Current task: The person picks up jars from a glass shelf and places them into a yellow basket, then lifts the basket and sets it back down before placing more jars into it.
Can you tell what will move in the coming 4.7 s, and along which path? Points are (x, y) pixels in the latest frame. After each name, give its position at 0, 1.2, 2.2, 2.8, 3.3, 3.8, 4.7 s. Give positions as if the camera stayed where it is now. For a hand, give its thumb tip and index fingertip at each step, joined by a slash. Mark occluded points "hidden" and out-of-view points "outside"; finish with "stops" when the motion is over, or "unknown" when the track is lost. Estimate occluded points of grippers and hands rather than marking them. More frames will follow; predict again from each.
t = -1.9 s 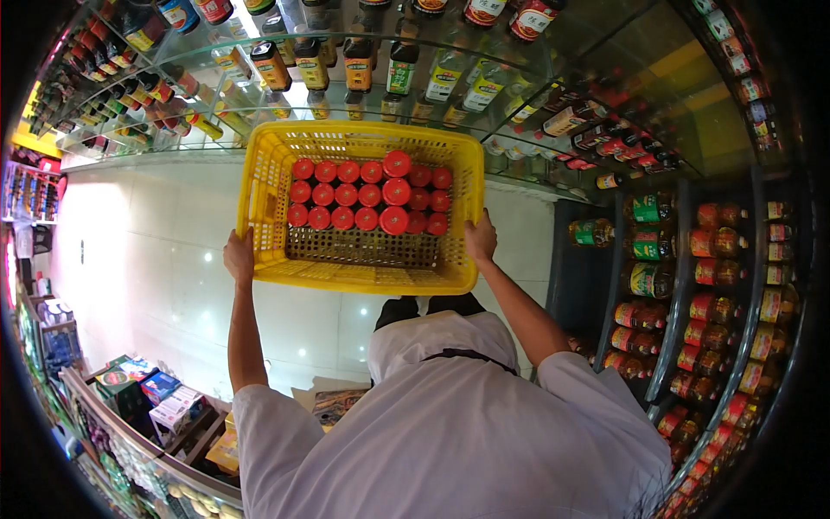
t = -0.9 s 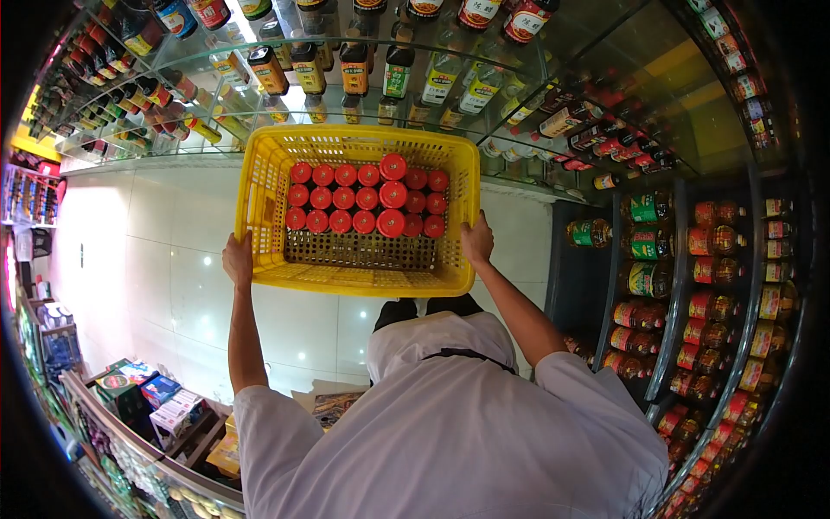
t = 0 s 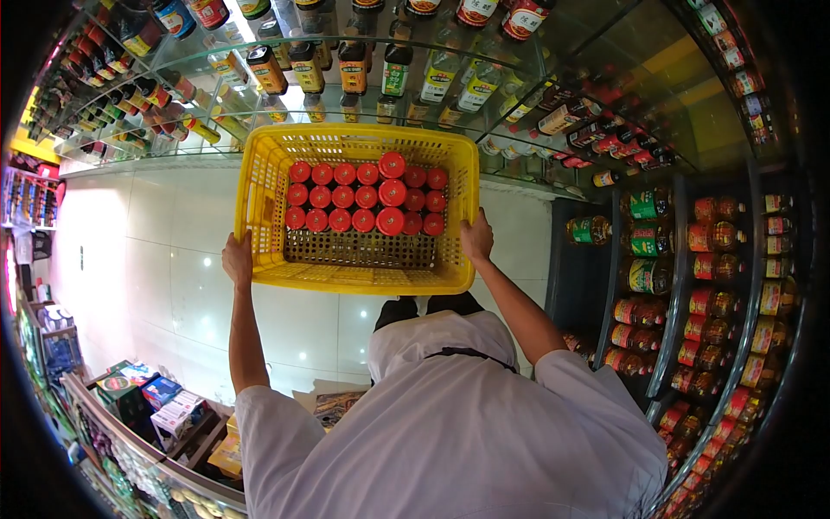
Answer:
red-lidded chili sauce jar: (390, 222) (390, 222) (390, 222) (390, 222) (383, 227) (377, 243) (409, 264)
left hand: (248, 231)/(240, 239) (245, 227)/(240, 241) (246, 227)/(239, 238) (366, 238)/(356, 215) (391, 243)/(368, 219) (386, 263)/(366, 226) (420, 273)/(407, 254)
right hand: (465, 220)/(472, 213) (465, 221)/(474, 213) (466, 220)/(485, 195) (404, 233)/(412, 208) (392, 240)/(397, 220) (380, 244)/(390, 237) (408, 289)/(423, 238)

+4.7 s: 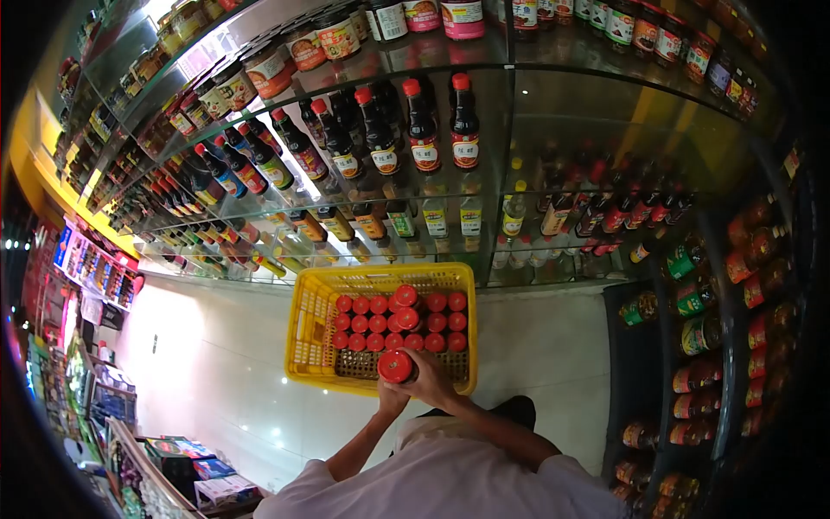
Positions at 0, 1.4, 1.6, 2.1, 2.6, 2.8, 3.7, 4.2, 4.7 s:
red-lidded chili sauce jar: (397, 368) (679, 258) (685, 219) (686, 158) (690, 135) (689, 129) stops
left hand: (416, 378)/(405, 363) (672, 286)/(664, 259) (682, 246)/(674, 221) (679, 180)/(672, 162) (684, 155)/(682, 142) (683, 149)/(681, 137) (690, 148)/(683, 133) stops
right hand: (388, 385)/(402, 348) (680, 255)/(680, 234) (685, 230)/(684, 209) (685, 162)/(691, 155) (691, 140)/(698, 133) (692, 136)/(700, 129) (685, 153)/(696, 147) stops

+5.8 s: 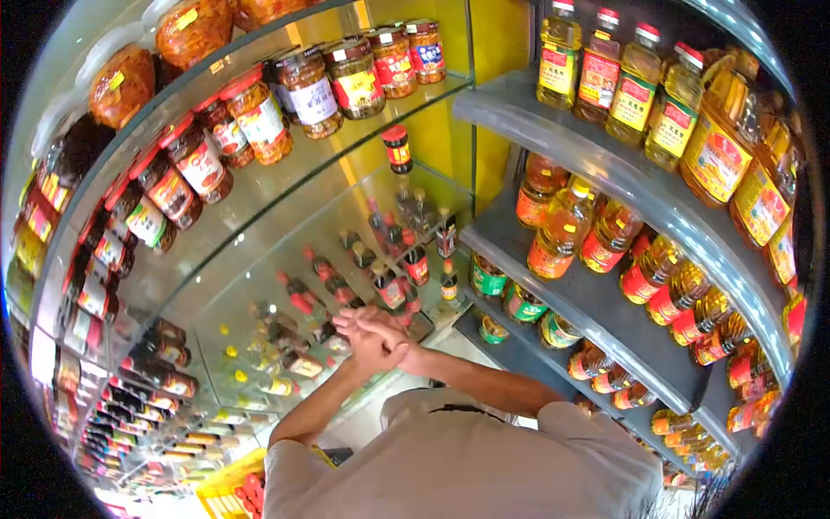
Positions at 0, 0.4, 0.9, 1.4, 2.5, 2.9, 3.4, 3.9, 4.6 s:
red-lidded chili sauce jar: hidden (266, 496) (266, 496) (266, 496) (280, 501) (385, 425) (411, 283) (408, 182) (416, 163)
left hand: (407, 338)/(392, 319) (451, 439)/(451, 427) (391, 512)/(369, 500) (266, 509)/(255, 504) (305, 512)/(281, 499) (408, 446)/(380, 424) (427, 310)/(405, 284) (418, 199)/(403, 175) (423, 179)/(406, 163)
right hand: (383, 322)/(352, 304) (412, 446)/(386, 415) (361, 518)/(350, 503) (279, 506)/(278, 492) outside/(271, 487) (415, 465)/(418, 422) (424, 327)/(436, 285) (416, 214)/(429, 188) (419, 189)/(433, 175)

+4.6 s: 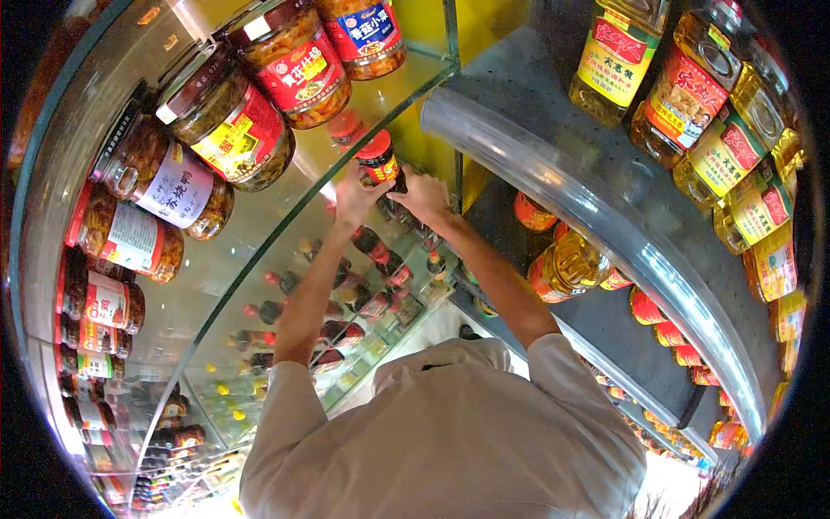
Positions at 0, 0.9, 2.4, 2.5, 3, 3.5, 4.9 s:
left hand: (392, 182)/(368, 159) (366, 175)/(345, 154) (379, 194)/(366, 179) (378, 193)/(366, 181) (381, 193)/(366, 180) (367, 307)/(371, 307) outside
right hand: (387, 196)/(406, 172) (383, 195)/(406, 168) (385, 194)/(404, 171) (384, 194)/(404, 171) (385, 193)/(403, 171) (404, 292)/(410, 293) (344, 518)/(357, 517)

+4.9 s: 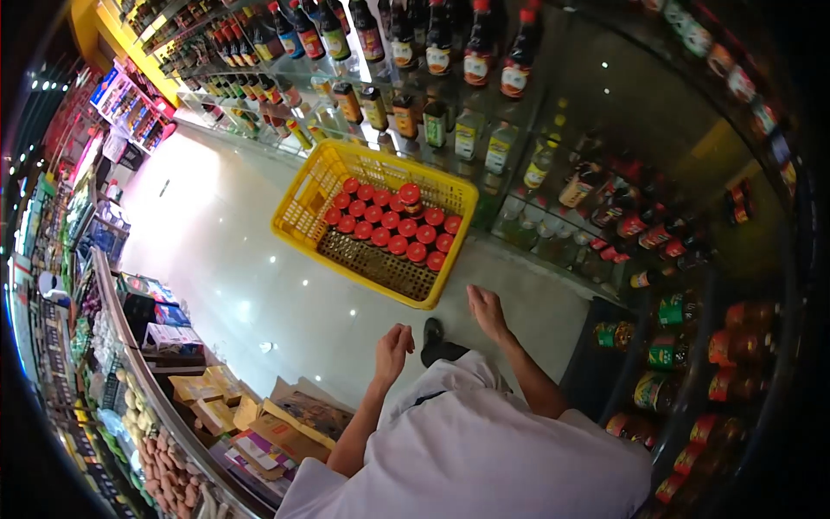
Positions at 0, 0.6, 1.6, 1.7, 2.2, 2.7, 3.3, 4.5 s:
red-lidded chili sauce jar: (410, 197) (410, 197) (391, 200) (392, 206) (482, 303) (553, 345) (660, 285) (742, 234)
left hand: (408, 327)/(409, 341) (389, 221)/(387, 215) (377, 221)/(388, 189) (376, 230)/(388, 198) (462, 330)/(477, 307) (532, 365)/(544, 343) (647, 308)/(654, 283) (736, 250)/(738, 231)
right hand: (469, 287)/(472, 302) (413, 214)/(431, 193) (375, 206)/(408, 191) (373, 209)/(409, 195) (447, 342)/(491, 326) (521, 368)/(551, 371) (635, 307)/(658, 305) (731, 247)/(736, 249)

